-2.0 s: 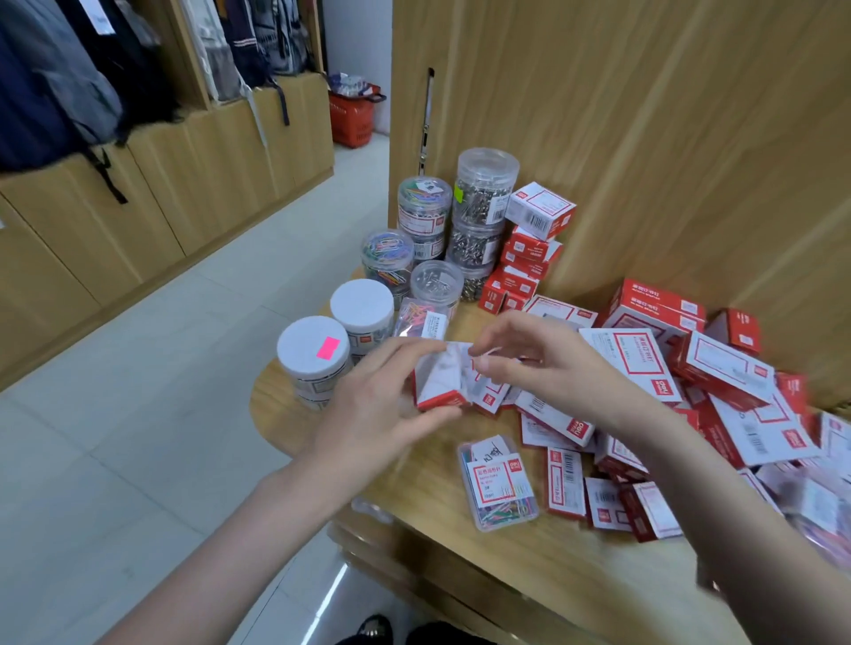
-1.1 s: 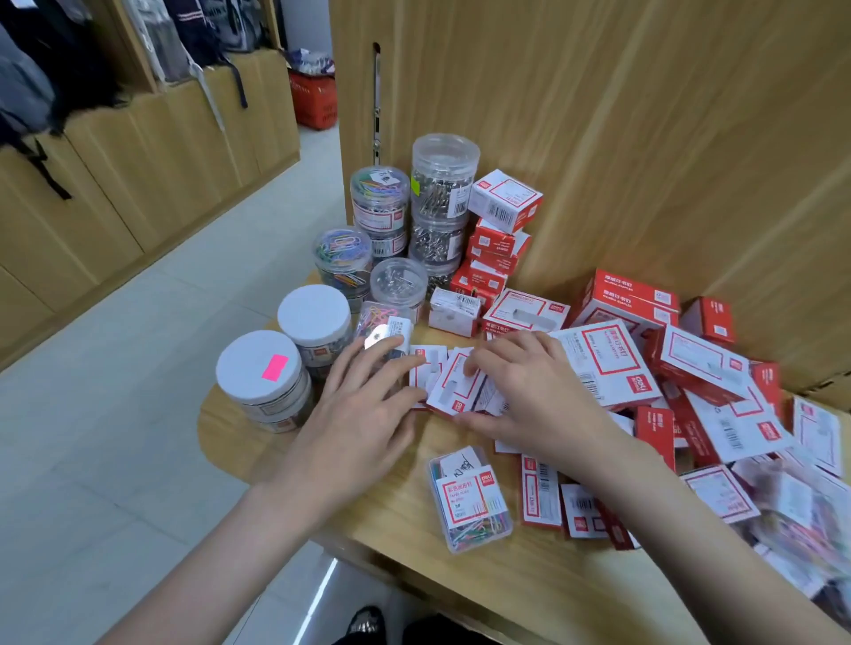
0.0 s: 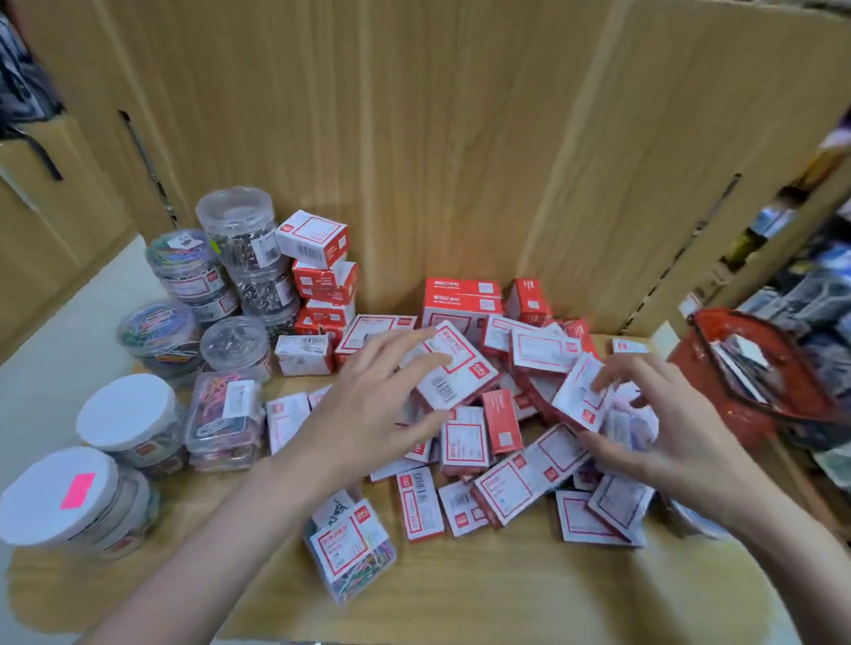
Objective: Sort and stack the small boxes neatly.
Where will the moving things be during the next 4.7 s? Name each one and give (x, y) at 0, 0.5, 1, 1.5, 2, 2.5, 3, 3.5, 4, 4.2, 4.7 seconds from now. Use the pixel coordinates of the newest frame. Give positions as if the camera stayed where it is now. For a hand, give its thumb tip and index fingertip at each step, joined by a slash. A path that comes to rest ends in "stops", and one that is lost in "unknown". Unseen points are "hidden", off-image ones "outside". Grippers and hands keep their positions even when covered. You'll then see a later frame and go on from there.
flat white and red staple box: (582, 392) (529, 319) (530, 320) hidden hidden hidden hidden hidden hidden hidden hidden
large red and white staple box: (449, 366) (446, 372) (433, 376) (350, 392) (322, 368) (322, 357) (333, 347) (371, 317) (386, 307) (377, 313) (387, 315)
large red and white staple box: (372, 332) (372, 332) (372, 332) (372, 332) (370, 332) (375, 328) (386, 313) hidden hidden hidden (388, 285)
left hand: (448, 407)/(443, 360) (449, 412)/(448, 367) (440, 407)/(435, 365) (393, 404)/(358, 350) (381, 386)/(315, 298) (380, 378)/(312, 279) (389, 369)/(321, 267) (428, 352)/(364, 239) (376, 362)/(367, 364) (370, 360)/(364, 357) (371, 374)/(371, 353)
right hand: (582, 439)/(588, 394) (512, 353)/(538, 319) (520, 355)/(532, 318) (411, 342)/(424, 310) (378, 346)/(383, 314) (384, 347)/(382, 310) (398, 286)/(400, 275) (361, 331)/(371, 314) (391, 294)/(377, 282) (380, 298)/(369, 285) (425, 299)/(412, 286)

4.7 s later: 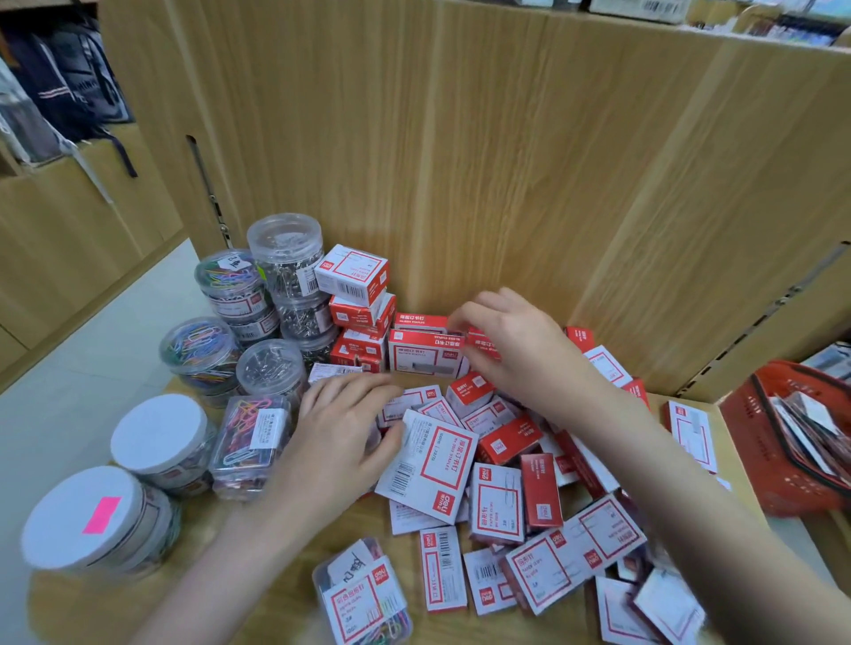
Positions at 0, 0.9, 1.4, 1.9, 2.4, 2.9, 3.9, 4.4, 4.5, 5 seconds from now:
large red and white staple box: (428, 464) (428, 464) (428, 464) (428, 464) (421, 502) stops
clear case of coloured paper clips: (362, 594) (362, 594) (362, 594) (362, 594) (362, 594) (362, 594) (279, 407) (257, 414) stops
small red and white box: hidden (470, 353) (536, 330) (488, 425) (537, 448) (474, 469) (485, 479) hidden hidden hidden
flat white and red staple box: (311, 455) (311, 455) (311, 455) (311, 455) (311, 455) (311, 455) (311, 455) (311, 455) (311, 455) (305, 505)
left hand: (403, 419)/(405, 392) (440, 487)/(422, 446) (469, 458)/(454, 386) (429, 454)/(419, 395) (426, 550)/(438, 430) (382, 548)/(389, 469) (233, 476)/(247, 427) (269, 540)/(293, 512) (281, 554)/(308, 512) (271, 564)/(297, 526)
right hand: (467, 343)/(455, 328) (482, 354)/(473, 325) (534, 327)/(522, 289) (484, 420)/(477, 353) (516, 451)/(514, 401) (466, 494)/(478, 490) (267, 463)/(271, 431) (347, 476)/(327, 402) (348, 474)/(332, 401) (340, 434)/(332, 405)

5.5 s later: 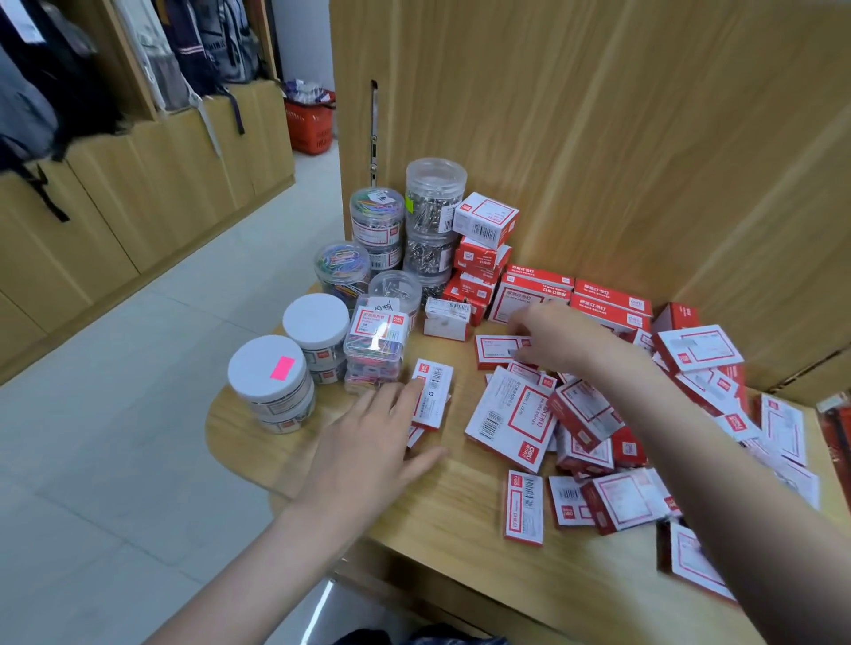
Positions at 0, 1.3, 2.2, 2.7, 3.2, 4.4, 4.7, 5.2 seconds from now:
large red and white staple box: (513, 418) (513, 418) (513, 418) (513, 418) (513, 418) (510, 431) (508, 378) (566, 340)
small red and white box: hidden hidden (613, 416) (589, 408) (498, 388) (463, 437) (454, 449) (454, 449)
flat white and red staple box: (429, 392) (422, 367) hidden hidden hidden hidden hidden hidden
flat white and red staple box: (503, 350) (436, 396) (644, 396) (640, 399) hidden hidden hidden hidden
left hand: (443, 458)/(416, 397) (394, 414)/(406, 355) (598, 448)/(613, 376) (603, 449)/(590, 378) (515, 419)/(494, 353) (492, 466)/(513, 379) (491, 393)/(498, 363) (501, 368)/(516, 329)
right hand: (514, 346)/(510, 333) (444, 405)/(440, 376) (661, 402)/(675, 361) (659, 399)/(665, 369) (622, 415)/(631, 371) (515, 473)/(518, 382) (535, 433)/(534, 369) (583, 337)/(595, 317)

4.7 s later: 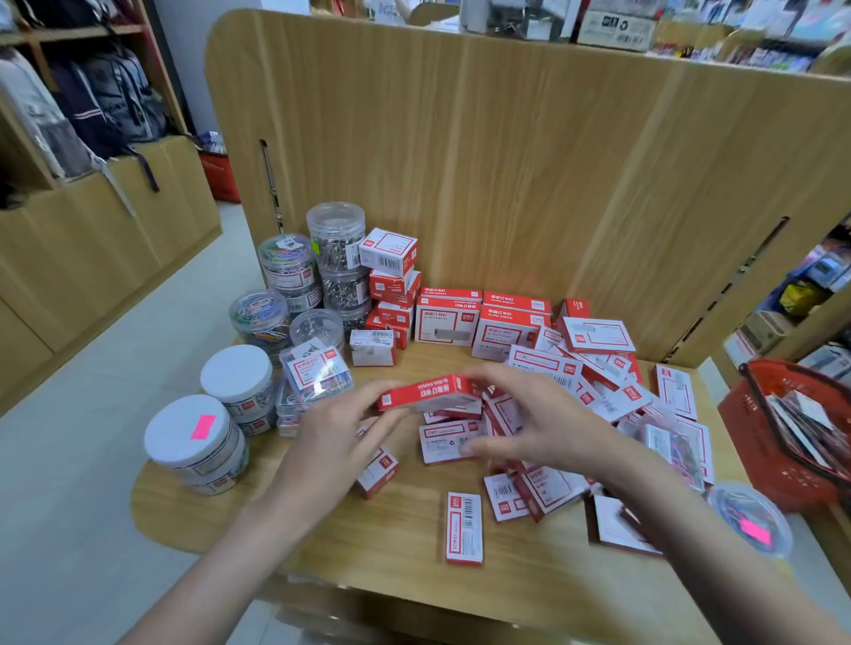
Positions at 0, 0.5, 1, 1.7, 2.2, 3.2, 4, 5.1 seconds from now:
large red and white staple box: (428, 394) (470, 350) (467, 311) (439, 360) (431, 363) (440, 342) stops
white and red staple box: hidden (520, 430) (520, 430) (520, 430) (520, 430) (520, 430) (583, 402) (597, 372)
left hand: (409, 411)/(413, 382) (415, 386)/(426, 348) (422, 391)/(435, 367) (452, 418)/(453, 379) (421, 411)/(423, 400) (422, 415)/(426, 396) (435, 437)/(443, 403) (520, 397)/(520, 359)
right hand: (454, 440)/(447, 381) (481, 345)/(487, 325) (488, 301)/(488, 285) (513, 444)/(505, 400) (431, 381)/(441, 347) (471, 336)/(468, 324) (581, 429)/(605, 393) (597, 383)/(608, 348)

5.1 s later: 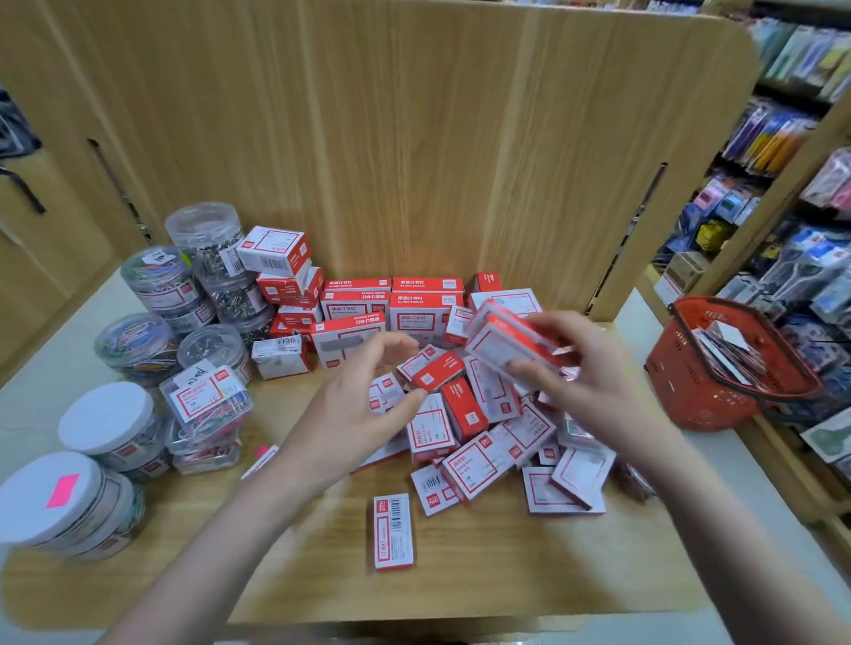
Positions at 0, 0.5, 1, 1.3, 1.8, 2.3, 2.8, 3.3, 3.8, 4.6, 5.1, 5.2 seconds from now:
small red and white box: (429, 427) (429, 427) (429, 427) (429, 427) (429, 427) (429, 427) (428, 425) (397, 371) (269, 338) stops
white and red staple box: (508, 346) (552, 332) (548, 311) (415, 333) (371, 386) (375, 385) (377, 381) (363, 390) (368, 400) (375, 414) stops
white and red staple box: (507, 301) (504, 305) (494, 301) (354, 348) (329, 377) (348, 372) (349, 370) (297, 383) hidden hidden hidden hidden
left hand: (428, 387)/(422, 348) (495, 298)/(481, 283) (499, 325)/(501, 280) (379, 364)/(378, 302) (333, 410)/(319, 338) (367, 401)/(355, 357) (362, 407)/(368, 363) (355, 417)/(360, 387) (361, 417)/(347, 379) (346, 426)/(344, 382) (358, 433)/(354, 397) (360, 434)/(352, 403)
right hand: (503, 359)/(511, 321) (556, 335)/(554, 332) (558, 320)/(546, 302) (419, 345)/(415, 314) (386, 373)/(357, 344) (465, 377)/(445, 369) (434, 462)/(424, 410) (394, 392)/(399, 358) (275, 357)/(276, 328) (432, 406)/(429, 399) (453, 455)/(447, 418) (434, 430)/(429, 405)

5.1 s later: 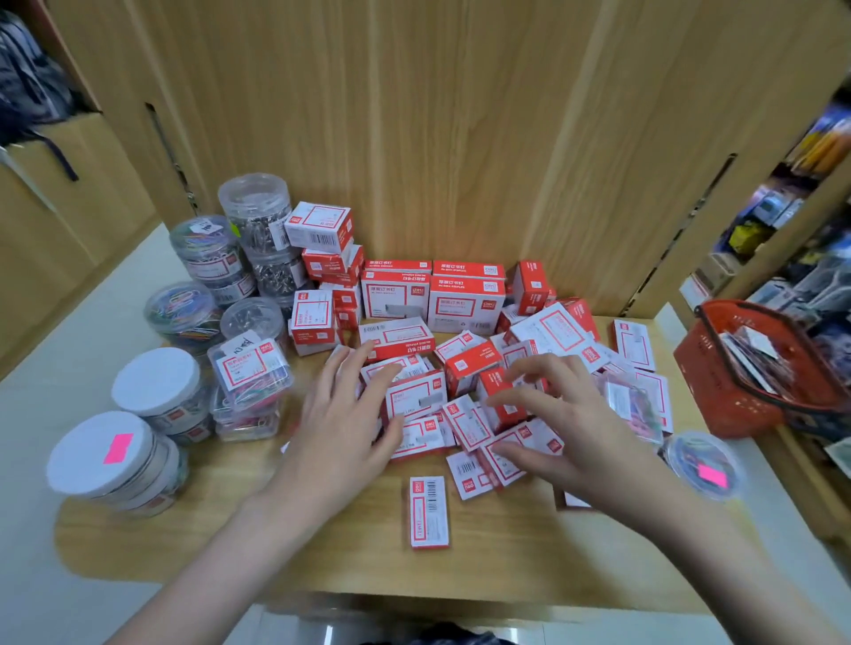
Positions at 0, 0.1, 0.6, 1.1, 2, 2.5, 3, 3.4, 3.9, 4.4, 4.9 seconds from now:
large red and white staple box: (396, 338) (396, 338) (391, 339) (387, 320) stops
small red box with white face: (529, 286) (529, 286) (529, 286) (529, 286) (473, 277) (315, 289) stops
large red and white staple box: (558, 338) (558, 338) (558, 338) (558, 338) (558, 338) (558, 338) (558, 338) (574, 333) (612, 284) (566, 282) (489, 299)
left hand: (397, 414)/(391, 378) (398, 416)/(387, 384) (399, 422)/(395, 375) (399, 395)/(392, 354) (419, 358)/(424, 344) (344, 407)/(352, 391) (417, 360)/(429, 345) (539, 388)/(514, 325) (525, 359)/(501, 331) (537, 378)/(509, 335) (528, 389)/(509, 341)
right hand: (496, 442)/(488, 405) (476, 416)/(470, 391) (417, 352)/(400, 329) (425, 304)/(417, 286) (492, 274)/(499, 259) (330, 299)/(328, 283) (563, 315)/(576, 304) (549, 364)/(589, 329) (591, 311)/(592, 291) (546, 309)/(548, 269) (490, 314)/(483, 279)

